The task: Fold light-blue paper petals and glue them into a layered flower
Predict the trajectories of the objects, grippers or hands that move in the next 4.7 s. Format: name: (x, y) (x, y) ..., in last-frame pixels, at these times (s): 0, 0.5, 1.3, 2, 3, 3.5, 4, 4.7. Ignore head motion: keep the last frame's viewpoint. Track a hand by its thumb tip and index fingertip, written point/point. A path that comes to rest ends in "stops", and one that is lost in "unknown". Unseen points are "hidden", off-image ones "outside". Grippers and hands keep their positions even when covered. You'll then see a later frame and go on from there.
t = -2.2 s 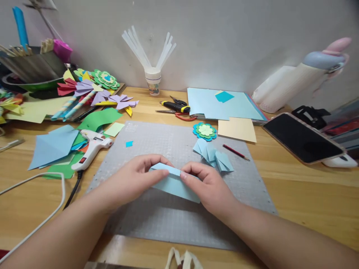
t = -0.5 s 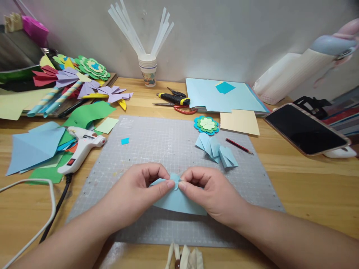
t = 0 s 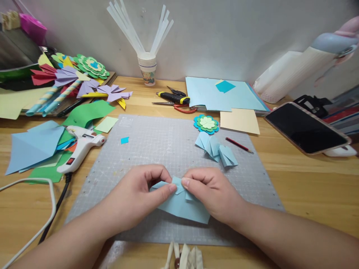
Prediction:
light-blue folded paper petal: (181, 202) (174, 189) (176, 190) (176, 193) (176, 196) (175, 204) (177, 204) (183, 195)
left hand: (178, 184)/(169, 193) (175, 174)/(170, 177) (177, 180)/(171, 182) (177, 179)/(172, 183) (176, 185)/(169, 191) (176, 189)/(167, 197) (179, 189)/(170, 198) (181, 189)/(168, 198)
right hand: (180, 181)/(194, 197) (183, 177)/(186, 188) (185, 177)/(188, 186) (182, 181)/(189, 193) (181, 190)/(189, 201) (180, 189)/(185, 198) (181, 186)/(186, 195) (178, 183)/(185, 185)

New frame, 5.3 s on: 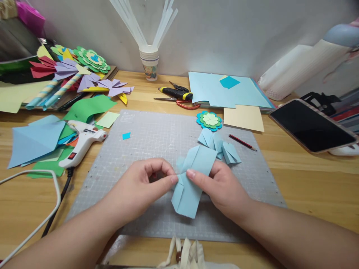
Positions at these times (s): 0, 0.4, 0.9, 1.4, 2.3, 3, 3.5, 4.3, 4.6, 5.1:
light-blue folded paper petal: (194, 180) (201, 172) (203, 172) (203, 176) (202, 176) (195, 169) (192, 178) (197, 187) (197, 189) (197, 190)
left hand: (181, 175)/(174, 183) (180, 172)/(183, 179) (183, 183)/(183, 180) (185, 182)/(181, 185) (184, 178)/(177, 185) (183, 178)/(177, 189) (183, 176)/(173, 184) (180, 172)/(176, 186) (182, 181)/(177, 186) (183, 181)/(176, 189)
right hand: (184, 173)/(184, 182) (186, 170)/(186, 171) (188, 171)/(188, 171) (186, 176)/(186, 178) (185, 178)/(187, 182) (182, 177)/(180, 178) (178, 184)/(178, 186) (181, 182)/(182, 189) (180, 185)/(186, 193) (183, 181)/(191, 194)

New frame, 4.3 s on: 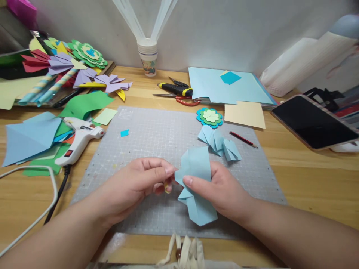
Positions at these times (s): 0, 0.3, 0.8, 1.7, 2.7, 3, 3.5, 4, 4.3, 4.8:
light-blue folded paper petal: (197, 185) (197, 187) (197, 188) (194, 196) (197, 191) (195, 192) (195, 193) (197, 190) (196, 194) (195, 188)
left hand: (179, 169)/(175, 184) (182, 179)/(177, 184) (182, 179)/(175, 187) (182, 185)/(169, 190) (177, 173)/(171, 180) (181, 179)/(175, 186) (179, 181)/(175, 187) (184, 177)/(181, 180) (188, 181)/(182, 183) (184, 172)/(179, 180)
right hand: (181, 180)/(181, 187) (179, 183)/(186, 191) (182, 179)/(190, 192) (177, 189)/(188, 199) (183, 178)/(192, 189) (180, 181)/(188, 192) (182, 181)/(190, 190) (184, 177)/(190, 185) (183, 180)/(188, 188) (185, 177)/(181, 188)

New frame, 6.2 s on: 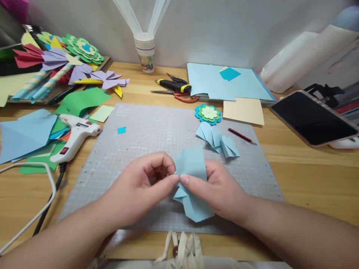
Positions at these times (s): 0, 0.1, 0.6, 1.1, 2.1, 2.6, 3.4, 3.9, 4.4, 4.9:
light-blue folded paper petal: (193, 184) (193, 184) (192, 196) (194, 170) (194, 175) (197, 169) (197, 170) (197, 170) (197, 173) (194, 172)
left hand: (181, 178)/(172, 185) (181, 176)/(172, 183) (179, 177)/(170, 187) (179, 171)/(171, 179) (170, 182)/(165, 186) (179, 172)/(175, 177) (180, 175)/(176, 180) (179, 173)/(174, 181) (182, 177)/(175, 180) (179, 176)/(174, 179)
right hand: (180, 179)/(186, 188) (179, 178)/(186, 187) (175, 192)/(182, 192) (178, 174)/(182, 182) (175, 184)/(180, 191) (180, 175)/(184, 181) (179, 176)/(179, 185) (179, 178)/(179, 186) (178, 181)/(177, 185) (180, 180)/(181, 187)

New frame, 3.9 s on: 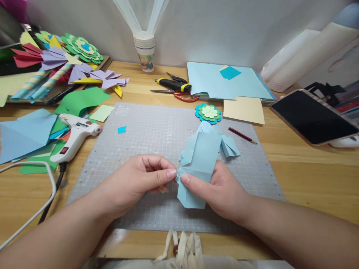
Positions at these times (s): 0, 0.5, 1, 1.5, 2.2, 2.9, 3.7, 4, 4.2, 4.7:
right hand: (179, 178)/(180, 185) (178, 180)/(177, 184) (181, 179)/(181, 186) (181, 178)/(183, 185) (183, 174)/(182, 182) (181, 179)/(185, 188) (180, 177)/(184, 191) (181, 177)/(184, 189) (181, 176)/(186, 189) (181, 177)/(187, 187)

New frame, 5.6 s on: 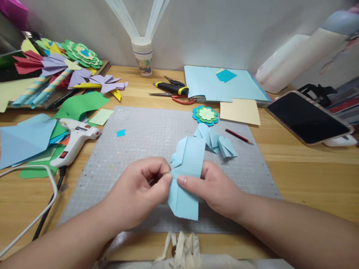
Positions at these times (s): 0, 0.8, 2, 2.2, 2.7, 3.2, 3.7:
light-blue folded paper petal: (187, 177) (178, 178) (175, 183) (174, 180) (172, 173) (169, 170) (175, 182)
left hand: (175, 175)/(164, 191) (169, 174)/(163, 174) (175, 172)/(168, 184) (172, 169)/(165, 180) (167, 161)/(158, 173) (165, 180)/(165, 170) (175, 170)/(169, 174)
right hand: (177, 179)/(176, 185) (196, 155)/(194, 153) (180, 174)/(184, 182) (181, 167)/(181, 173) (195, 143)/(207, 162) (188, 171)/(185, 175) (180, 177)/(182, 179)

